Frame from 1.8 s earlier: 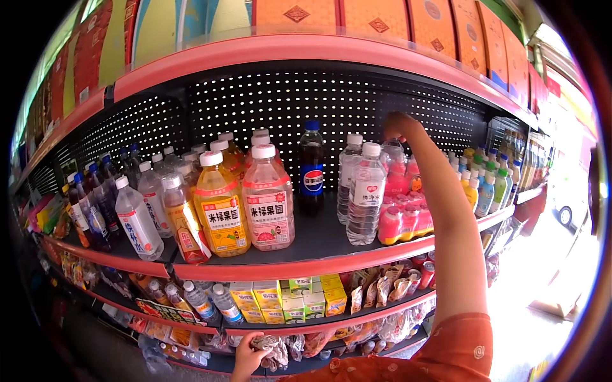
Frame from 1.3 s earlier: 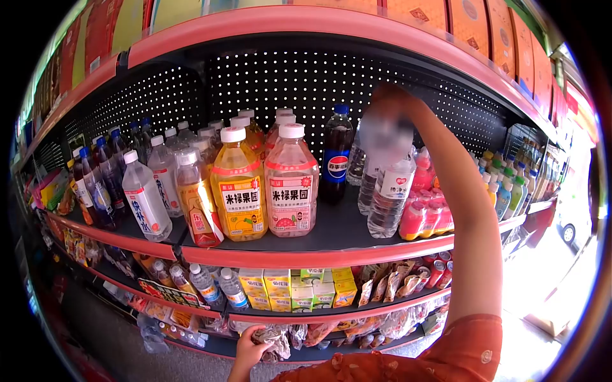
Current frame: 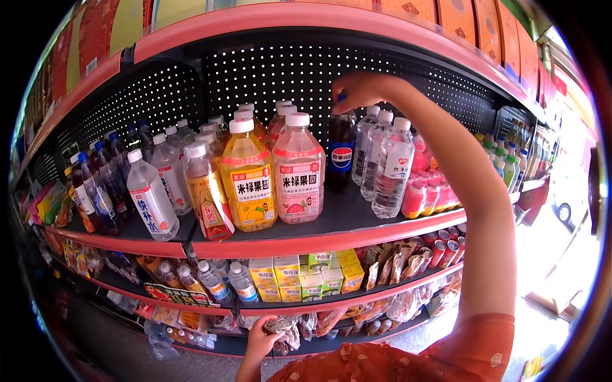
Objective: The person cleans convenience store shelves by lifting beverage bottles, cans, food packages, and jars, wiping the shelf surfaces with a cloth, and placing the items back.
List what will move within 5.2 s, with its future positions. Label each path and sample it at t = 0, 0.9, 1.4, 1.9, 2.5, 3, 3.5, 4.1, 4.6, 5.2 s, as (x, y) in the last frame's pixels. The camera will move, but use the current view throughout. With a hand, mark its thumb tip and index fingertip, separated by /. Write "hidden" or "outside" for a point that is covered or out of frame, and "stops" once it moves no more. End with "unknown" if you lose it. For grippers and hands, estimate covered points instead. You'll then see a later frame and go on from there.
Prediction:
crumpled beige cleaning cloth: (285, 330) (287, 324) (254, 289) (278, 240) (286, 238) (282, 238) (382, 237) (475, 214) (410, 239) (201, 260)
Pepsi bottle: (340, 145) (350, 164) stops
left hand: (282, 333)/(275, 320) (284, 328)/(281, 308) (247, 315)/(249, 268) (215, 222)/(194, 189) (213, 219)/(197, 187) (210, 217)/(197, 187) (196, 248)/(187, 227) (305, 281)/(304, 267) (296, 326)/(294, 319) (141, 297)/(133, 284)
right hand: (336, 114)/(339, 103) (352, 101)/(355, 71) (267, 294)/(255, 288) (298, 231)/(295, 210) (301, 228)/(299, 199) (297, 239)/(293, 210) (387, 253)/(386, 248) (460, 223)/(470, 214) (401, 247)/(407, 238) (208, 273)/(200, 265)

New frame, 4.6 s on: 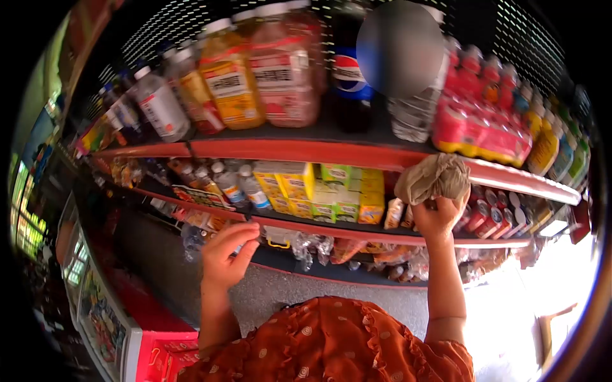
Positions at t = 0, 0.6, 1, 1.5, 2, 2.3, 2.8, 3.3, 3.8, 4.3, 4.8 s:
crumpled beige cleaning cloth: (433, 179) (189, 157) (182, 157) (128, 130) (193, 112) (167, 128) (167, 121) stops
white electrolyte drink bottle: (161, 105) (161, 105) (160, 99) (83, 165) (106, 184) (115, 186) (128, 184) (135, 196) (147, 213) (149, 213) (162, 220)
white electrolyte drink bottle: (184, 78) (184, 78) (184, 78) (184, 78) (184, 78) (184, 78) (185, 83) (187, 86) (157, 103) (109, 135) (134, 308)
white electrolyte drink bottle: (204, 63) (204, 63) (204, 63) (204, 63) (204, 63) (204, 63) (204, 63) (196, 73) (169, 82) (127, 96) (138, 263)
left hand: (257, 241)/(255, 233) (143, 193)/(140, 182) (168, 115)/(153, 99) (88, 172)/(88, 152) (105, 193)/(109, 178) (113, 195)/(117, 180) (124, 196)/(129, 177) (133, 209)/(137, 188) (144, 224)/(149, 205) (144, 224)/(153, 206) (155, 231)/(168, 213)
right hand: (420, 185)/(429, 176) (197, 171)/(188, 162) (187, 169)/(178, 157) (126, 138)/(129, 124) (183, 112)/(193, 110) (159, 127)/(170, 119) (169, 47)/(184, 39) (171, 56)/(187, 44) (143, 67)/(154, 56) (93, 82)/(95, 67) (108, 254)/(99, 250)

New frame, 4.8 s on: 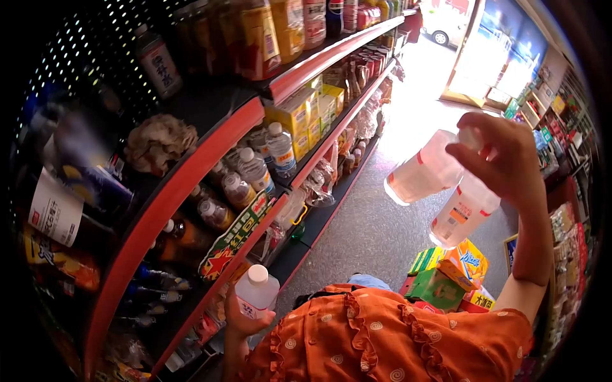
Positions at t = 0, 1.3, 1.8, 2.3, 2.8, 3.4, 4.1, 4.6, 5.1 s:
white electrolyte drink bottle: (255, 293) (379, 221) (354, 173) (359, 135) (347, 78) (332, 77) (334, 82) stops
white electrolyte drink bottle: (465, 210) (488, 324) (480, 213) (455, 138) (430, 103) (430, 84) (422, 68) (419, 66) (413, 72)
white electrolyte drink bottle: (423, 171) (498, 289) (471, 188) (437, 128) (411, 99) (411, 84) (390, 90) (346, 87) (309, 92)
left hand: (271, 314)/(249, 280) (378, 243)/(381, 207) (368, 187)/(352, 164) (377, 136)/(357, 128) (354, 80)/(333, 67) (327, 71)/(318, 61) (406, 97)/(383, 86) (336, 89)/(317, 96) (267, 75)/(252, 82)
right hand: (453, 151)/(463, 125) (519, 284)/(526, 281) (488, 180)/(494, 169) (445, 118)/(448, 111) (419, 88)/(419, 82) (418, 76)/(416, 72) (414, 66)/(406, 55) (405, 55)/(405, 54) (397, 61)/(398, 60)

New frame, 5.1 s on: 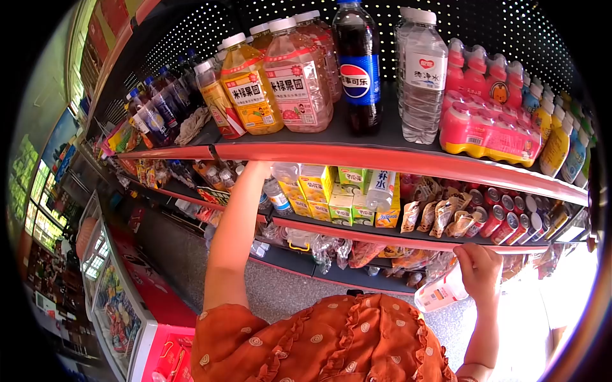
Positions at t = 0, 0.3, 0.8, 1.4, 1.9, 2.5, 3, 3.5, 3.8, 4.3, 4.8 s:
white electrolyte drink bottle: (443, 290) (418, 280) (363, 256) (386, 213) (388, 181) (390, 183) (396, 185) stops
left hand: (282, 130)/(286, 126) (270, 145)/(275, 143) (370, 287)/(367, 235) (373, 200)/(393, 200) (367, 213)/(364, 191) (365, 214)/(371, 195) (310, 227)/(325, 216) (187, 173)/(188, 167) (176, 178)/(177, 172) (159, 187)/(160, 185) (154, 191)/(155, 189)
right hand: (460, 250)/(464, 251) (431, 239)/(435, 240) (349, 228)/(355, 221) (387, 205)/(406, 181) (392, 147)/(395, 144) (400, 156)/(402, 155) (429, 173)/(428, 170) (401, 211)/(405, 204) (292, 197)/(305, 195) (181, 69)/(190, 62) (213, 52)/(224, 43)

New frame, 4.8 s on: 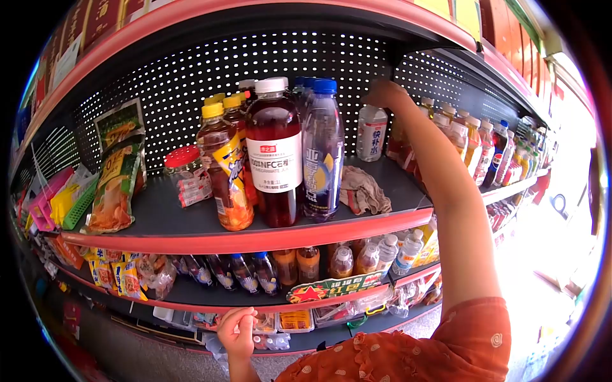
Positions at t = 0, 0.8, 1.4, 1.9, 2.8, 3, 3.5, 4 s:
crumpled beige cleaning cloth: (363, 191) (363, 191) (363, 191) (363, 191) (363, 191) (363, 191) (356, 189) (355, 167)
white electrolyte drink bottle: (371, 130) (459, 278) (471, 261) (478, 218) (494, 214) (499, 212) hidden hidden
left hand: (249, 316)/(251, 310) (455, 312)/(458, 258) (468, 256)/(470, 257) (473, 255)/(466, 250) (421, 279)/(420, 276) (413, 280)/(411, 274) (364, 302)/(367, 296) (300, 321)/(304, 317)
right hand: (371, 98)/(374, 94) (485, 254)/(493, 243) (479, 276)/(483, 255) (481, 224)/(483, 209) (474, 225)/(476, 208) (495, 241)/(488, 230) (353, 188)/(342, 174) (358, 174)/(353, 174)

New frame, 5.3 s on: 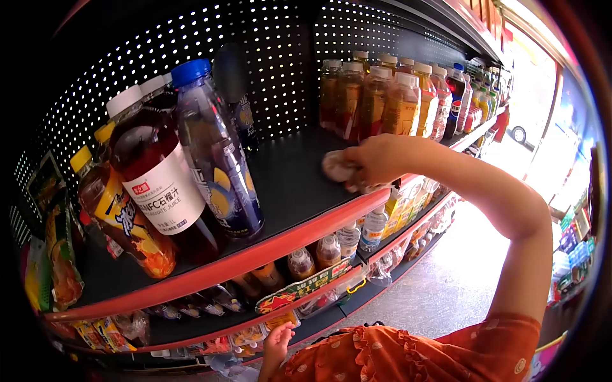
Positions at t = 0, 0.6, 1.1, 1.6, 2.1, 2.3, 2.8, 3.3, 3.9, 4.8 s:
crumpled beige cleaning cloth: (344, 169) (312, 155) (315, 167) (282, 186) (295, 149) (288, 161) (298, 183) (298, 183) (301, 189) (299, 207)
left hand: (288, 330)/(291, 324) (289, 332)/(290, 325) (286, 337)/(288, 331) (290, 347)/(291, 342) (279, 356)/(279, 352) (279, 359)/(278, 355) (269, 361)/(268, 356) (272, 370)/(271, 364) (280, 360)/(280, 354) (290, 348)/(290, 344)
right hand: (355, 186)/(344, 170) (311, 135)/(299, 133) (302, 161)/(292, 151) (264, 181)/(261, 173) (288, 145)/(284, 143) (277, 156)/(273, 151) (242, 107)/(254, 105) (234, 112)/(251, 107) (321, 202)/(291, 189) (312, 218)/(298, 196)

